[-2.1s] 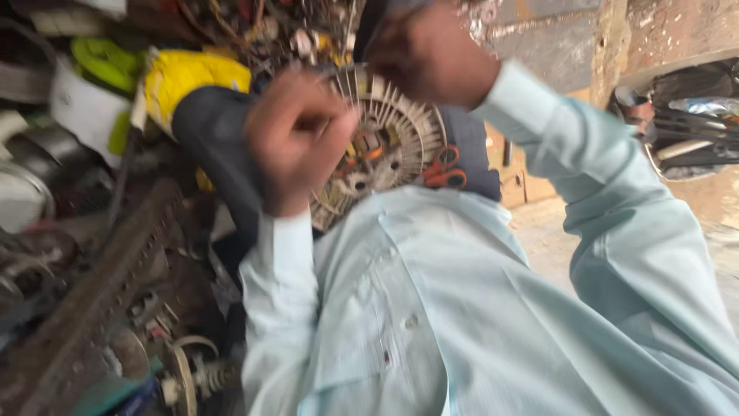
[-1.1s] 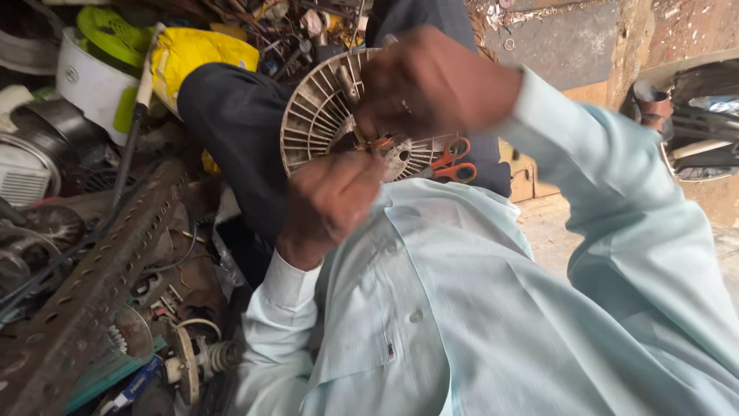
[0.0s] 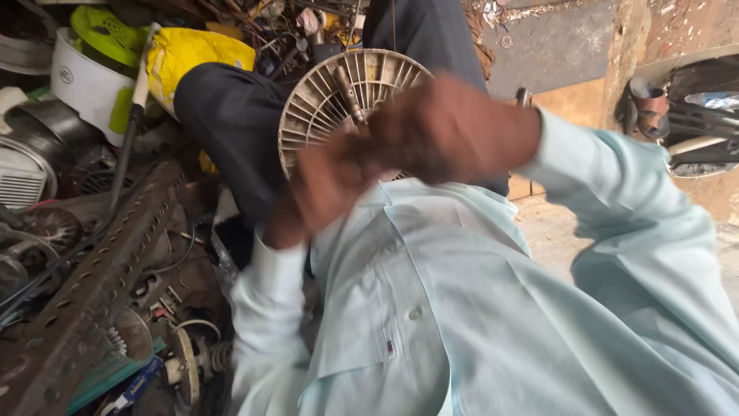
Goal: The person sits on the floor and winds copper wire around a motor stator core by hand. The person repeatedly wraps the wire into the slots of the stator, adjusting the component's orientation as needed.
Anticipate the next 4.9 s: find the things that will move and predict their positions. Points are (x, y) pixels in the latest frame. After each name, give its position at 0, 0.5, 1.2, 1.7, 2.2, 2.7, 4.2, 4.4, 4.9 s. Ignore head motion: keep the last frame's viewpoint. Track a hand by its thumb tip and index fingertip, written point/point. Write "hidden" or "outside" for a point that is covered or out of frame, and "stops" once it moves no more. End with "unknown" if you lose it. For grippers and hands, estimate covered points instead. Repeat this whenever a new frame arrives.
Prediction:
motor stator core with copper coils: (363, 134) (369, 141) (368, 145) (374, 138) (381, 128) (371, 144) (371, 144) (374, 126) (372, 142)
thin copper wire: (393, 35) (383, 160) (394, 122) (376, 51) (360, 85) (364, 139) (397, 112) (394, 125) (387, 157)
left hand: (365, 151)/(358, 144) (365, 108)/(356, 100) (387, 107)/(374, 97) (370, 112)/(353, 112) (365, 138)/(356, 136) (383, 170)/(381, 162) (387, 107)/(375, 97) (375, 143)/(375, 133) (379, 112)/(369, 101)
right hand: (396, 158)/(389, 154) (421, 182)/(426, 177) (425, 129)/(425, 126) (397, 72)/(395, 66) (375, 98)/(368, 90) (385, 130)/(378, 127) (424, 109)/(419, 104) (413, 168)/(396, 165) (419, 171)/(423, 168)

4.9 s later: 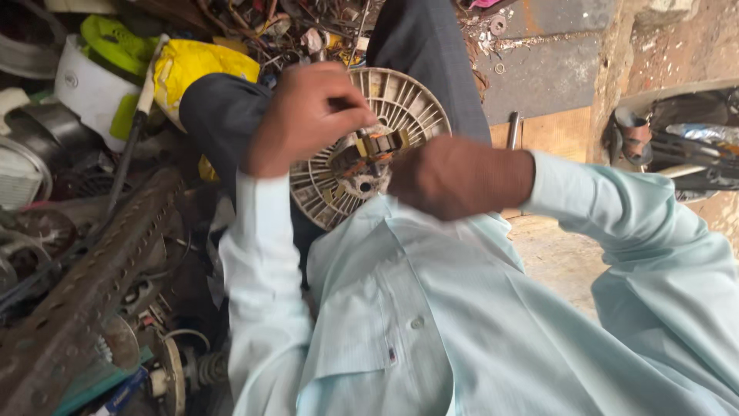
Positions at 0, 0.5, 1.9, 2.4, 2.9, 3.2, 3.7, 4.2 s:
motor stator core with copper coils: (369, 149) (369, 151) (374, 152) (380, 153) (390, 140) (386, 145) (411, 129) (401, 143)
thin copper wire: (383, 164) (396, 126) hidden hidden hidden hidden hidden hidden
left hand: (378, 120)/(368, 110) (381, 115)/(368, 103) (359, 149)/(334, 111) (376, 130)/(378, 121) (367, 157)/(358, 133) (378, 142)/(372, 129) (389, 178)/(375, 145) (371, 183)/(358, 159)
right hand: (414, 179)/(418, 176) (416, 125)/(414, 116) (403, 99)/(367, 117) (398, 96)/(371, 124) (415, 114)/(391, 124) (415, 122)/(397, 137) (453, 100)/(394, 107) (419, 164)/(398, 128)

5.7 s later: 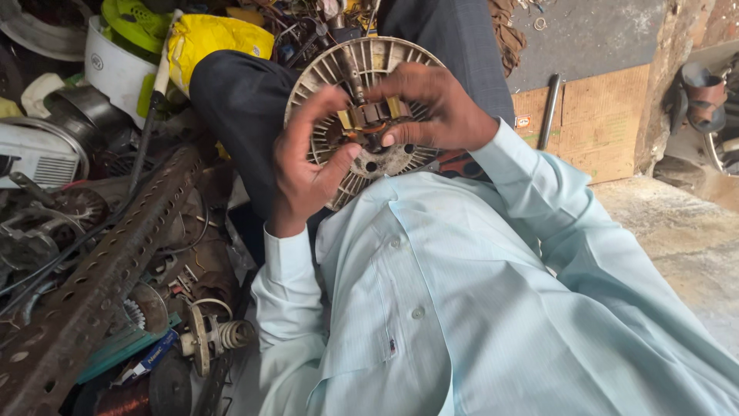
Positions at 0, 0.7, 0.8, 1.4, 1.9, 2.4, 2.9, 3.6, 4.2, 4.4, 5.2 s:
motor stator core with copper coils: (372, 119) (372, 149) (374, 150) (376, 151) (373, 150) (363, 120) (369, 111) (357, 113) (357, 122) stops
thin copper wire: hidden hidden hidden hidden hidden hidden (377, 92) (361, 85) (345, 98) (353, 97) (383, 94)
left hand: (359, 142)/(326, 88) (368, 185)/(360, 158) (386, 185)/(370, 158) (342, 160)/(338, 143) (347, 164)/(336, 132) (339, 144)/(324, 117) (361, 124)/(356, 114) (355, 130)/(345, 131) (369, 150)/(365, 143) (354, 101)/(336, 96) (376, 76)/(363, 64)
right hand: (389, 145)/(371, 99) (400, 161)/(395, 146) (399, 161)/(395, 146) (404, 154)/(398, 145) (400, 155)/(395, 140) (402, 109)/(384, 93) (391, 93)/(386, 83) (362, 70)/(358, 59) (374, 103)/(364, 92) (387, 56)/(377, 48) (403, 101)/(398, 97)

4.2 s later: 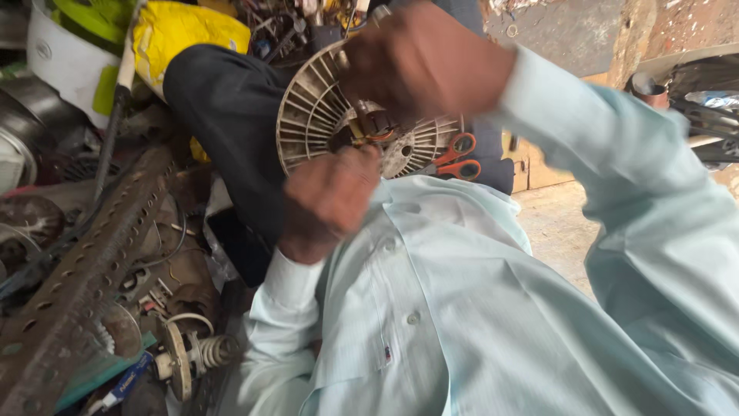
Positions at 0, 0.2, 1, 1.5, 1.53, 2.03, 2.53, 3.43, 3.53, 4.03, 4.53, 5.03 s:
motor stator core with copper coils: (367, 131) (372, 125) (363, 125) (373, 113) (371, 117) (373, 120) (366, 140) (366, 122) (367, 115) (374, 111) (373, 112) (363, 119)
thin copper wire: (352, 104) (360, 103) (390, 99) (369, 43) (378, 49) (354, 101) (399, 79) (373, 70) (370, 69) (356, 64) (387, 131) (389, 94)
left hand: (379, 161)/(376, 153) (364, 107)/(344, 102) (381, 80)/(366, 66) (348, 91)/(335, 93) (364, 80)/(347, 79) (368, 143)/(364, 140) (361, 158)/(332, 109) (363, 146)/(323, 94) (364, 139)/(324, 85) (365, 103)/(355, 96) (368, 105)/(361, 103) (377, 67)/(362, 59)
right hand: (382, 109)/(371, 97) (393, 58)/(383, 49) (414, 107)/(409, 103) (385, 49)/(384, 42) (396, 45)/(394, 38) (370, 86)/(362, 79) (409, 52)/(403, 43) (438, 39)/outside (405, 47)/(362, 20) (372, 68)/(362, 65) (435, 188)/(426, 180) (430, 120)/(424, 99)

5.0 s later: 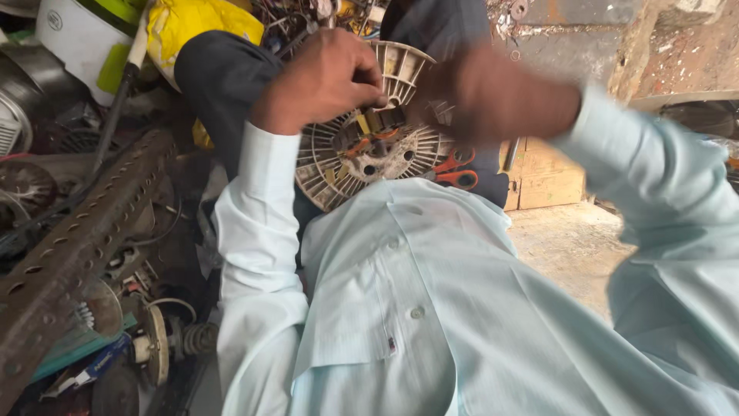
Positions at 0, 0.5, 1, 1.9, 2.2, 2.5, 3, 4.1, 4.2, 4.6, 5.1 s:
motor stator core with copper coils: (372, 129) (383, 124) (385, 122) (382, 130) (387, 130) (386, 127) (381, 129) (381, 136) (387, 132) (384, 133) (393, 126)
thin copper wire: (398, 109) (386, 91) (373, 72) (389, 158) (375, 49) (388, 148) (403, 123) (409, 111) (398, 149) (389, 118) (379, 82)
left hand: (390, 83)/(377, 75) (394, 95)/(379, 89) (378, 112)/(363, 112) (389, 112)/(382, 97) (380, 94)/(355, 94) (379, 114)/(375, 107) (393, 91)/(383, 78) (394, 93)/(381, 78) (390, 95)/(383, 84) (385, 99)/(366, 91) (376, 125)/(362, 121)
right hand: (435, 137)/(431, 117) (421, 62)/(419, 56) (381, 63)/(376, 56) (432, 185)/(435, 177) (403, 58)/(400, 55) (432, 177)/(416, 171) (431, 156)/(427, 153) (433, 113)/(425, 111) (429, 172)/(434, 167) (420, 57)/(413, 47) (390, 58)/(381, 51)

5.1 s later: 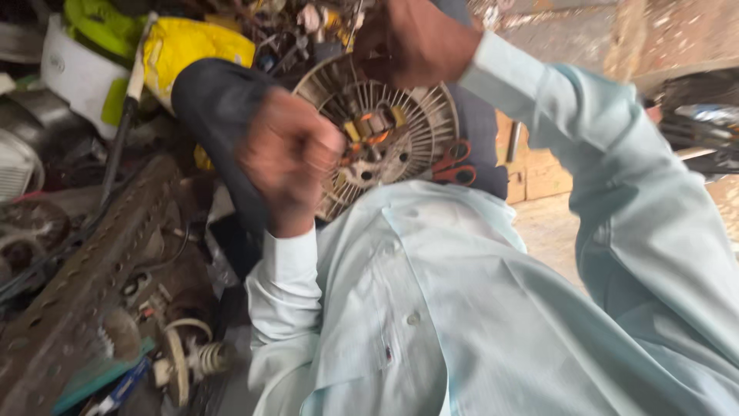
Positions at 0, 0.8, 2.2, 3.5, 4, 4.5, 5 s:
motor stator core with copper coils: (369, 129) (365, 135) (355, 134) (378, 129) stops
thin copper wire: (356, 88) (389, 16) hidden (357, 103) (391, 132) (391, 115) (376, 63)
left hand: (353, 130)/(339, 128) (375, 89)/(363, 79) (374, 148)/(369, 141) (378, 166)/(369, 152) (390, 156)/(391, 151) (403, 152)/(403, 150) (363, 100)/(344, 98)
right hand: (364, 63)/(354, 58) (414, 127)/(410, 121) (397, 160)/(398, 149) (369, 96)/(357, 91) (409, 127)/(394, 124) (404, 113)/(395, 103) (396, 65)/(390, 55)

